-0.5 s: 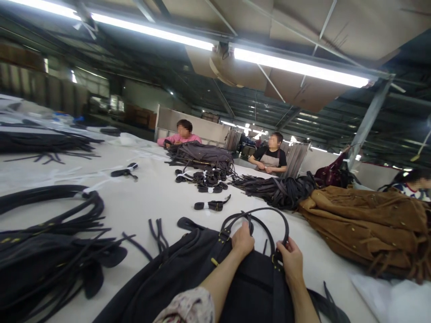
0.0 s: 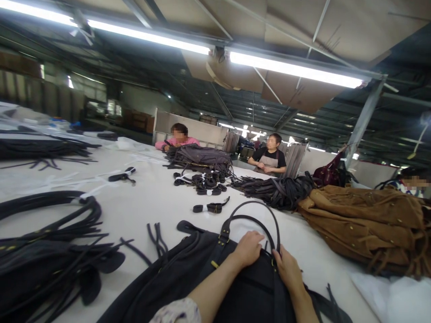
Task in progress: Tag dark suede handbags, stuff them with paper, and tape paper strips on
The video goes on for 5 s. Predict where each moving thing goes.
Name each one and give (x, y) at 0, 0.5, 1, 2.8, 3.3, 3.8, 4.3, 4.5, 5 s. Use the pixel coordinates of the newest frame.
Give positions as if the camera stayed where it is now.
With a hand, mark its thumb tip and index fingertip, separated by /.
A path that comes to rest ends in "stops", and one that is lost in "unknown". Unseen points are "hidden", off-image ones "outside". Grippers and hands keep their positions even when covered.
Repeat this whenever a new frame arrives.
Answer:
black suede handbag: (229, 284) (224, 282) (232, 280) (223, 282) (219, 279) (220, 275) (214, 272) (221, 273) (214, 272)
narrow white paper strip: hidden hidden hidden hidden hidden (249, 228) (258, 203) (260, 192) (246, 206)
left hand: (259, 247)/(265, 245) (246, 247)/(249, 251) (257, 217)/(261, 224) (253, 215)/(254, 222) (251, 223)/(251, 227) (251, 224)/(248, 218) (241, 213)/(243, 218) (237, 210)/(237, 189) (241, 210)/(248, 211)
right hand: (277, 248)/(276, 244) (272, 241)/(274, 235) (279, 244)/(273, 240) unknown

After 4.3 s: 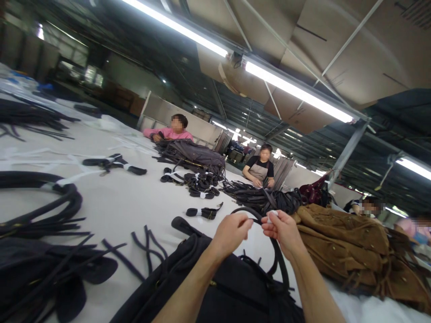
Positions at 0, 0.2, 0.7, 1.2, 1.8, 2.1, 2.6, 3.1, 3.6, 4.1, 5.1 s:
black suede handbag: (219, 287) (225, 288) (221, 287) (219, 286) (215, 286) (216, 285) (215, 286) (217, 287) (223, 294) (215, 297) (213, 299)
narrow white paper strip: (268, 218) (271, 207) (261, 220) (264, 224) (264, 229) (265, 228) (263, 234) (262, 233) (251, 231) stops
left hand: (253, 226)/(253, 231) (246, 222)/(248, 201) (253, 223)/(260, 224) (259, 231)/(260, 236) (258, 228)/(262, 229) (254, 231)/(260, 233) (255, 231)/(261, 231) (255, 233)/(261, 234) (245, 249)/(248, 250) (239, 260)/(236, 255) (260, 281)/(258, 274)
right hand: (267, 213)/(267, 217) (265, 205)/(268, 209) (257, 217)/(258, 224) (262, 224)/(262, 221) (261, 228)/(268, 216) (261, 231)/(264, 220) (261, 227)/(264, 232) (273, 217)/(274, 223) (283, 202)/(281, 202) (247, 245)/(250, 247) (260, 219)/(262, 214)

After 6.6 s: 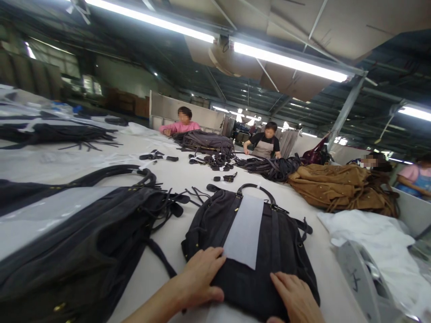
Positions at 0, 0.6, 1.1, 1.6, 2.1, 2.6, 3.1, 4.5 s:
black suede handbag: (249, 251) (250, 240) (250, 233) (244, 233) (243, 226) (246, 226) (245, 224) (249, 216)
left hand: (222, 302)/(228, 263) (225, 284)/(226, 259) (234, 240)/(231, 236) (241, 242)/(237, 246) (255, 234)/(251, 241) (262, 234)/(260, 244) (261, 238)/(260, 243) (244, 218)/(237, 221)
right hand: outside/(268, 276) (274, 310)/(268, 270) (276, 264)/(278, 263) (266, 266)/(269, 265) (262, 252)/(269, 250) (257, 272)/(256, 243) (269, 270)/(269, 241) (264, 229)/(268, 234)

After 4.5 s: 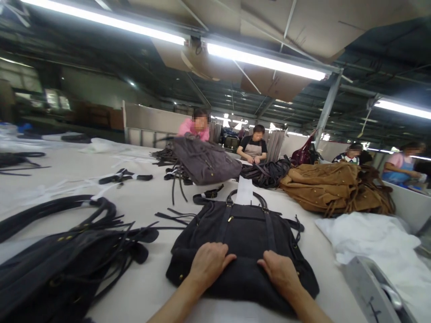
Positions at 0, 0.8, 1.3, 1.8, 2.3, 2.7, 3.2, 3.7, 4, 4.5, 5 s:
left hand: (234, 253)/(226, 257) (255, 260)/(250, 256) (248, 255)/(247, 258) (243, 245)/(240, 250) (246, 254)/(245, 255) (247, 256)/(247, 257) (246, 257)/(246, 256) (244, 267)/(247, 273) (243, 277)/(245, 287) (243, 280)/(244, 288) (253, 299)/(250, 291)
right hand: (261, 262)/(266, 267) (291, 288)/(292, 264) (288, 291)/(288, 246) (300, 265)/(311, 249) (298, 277)/(310, 261) (271, 281)/(268, 290) (280, 285)/(275, 284) (283, 292)/(278, 272) (295, 288)/(284, 279) (307, 304)/(303, 306) (314, 315)/(302, 304)

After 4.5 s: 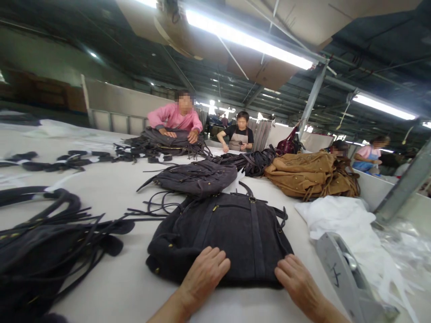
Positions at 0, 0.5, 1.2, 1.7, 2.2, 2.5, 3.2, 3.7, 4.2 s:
black suede handbag: (222, 239) (220, 239) (222, 247) (228, 249) (234, 248) (234, 251) stops
left hand: (222, 266)/(223, 272) (231, 282)/(229, 274) (268, 296)/(272, 271) (165, 284)/(187, 259) (169, 262)/(178, 262) (159, 272)/(166, 273) (134, 284)/(148, 272) (128, 292)/(147, 284) (223, 243)/(225, 233)
right hand: (280, 278)/(276, 281) (285, 286)/(276, 279) (252, 228)/(245, 225) (246, 251)/(244, 238) (244, 254)/(242, 242) (237, 271)/(235, 250) (235, 282)/(229, 259) (230, 297)/(224, 261) (228, 306)/(219, 269)

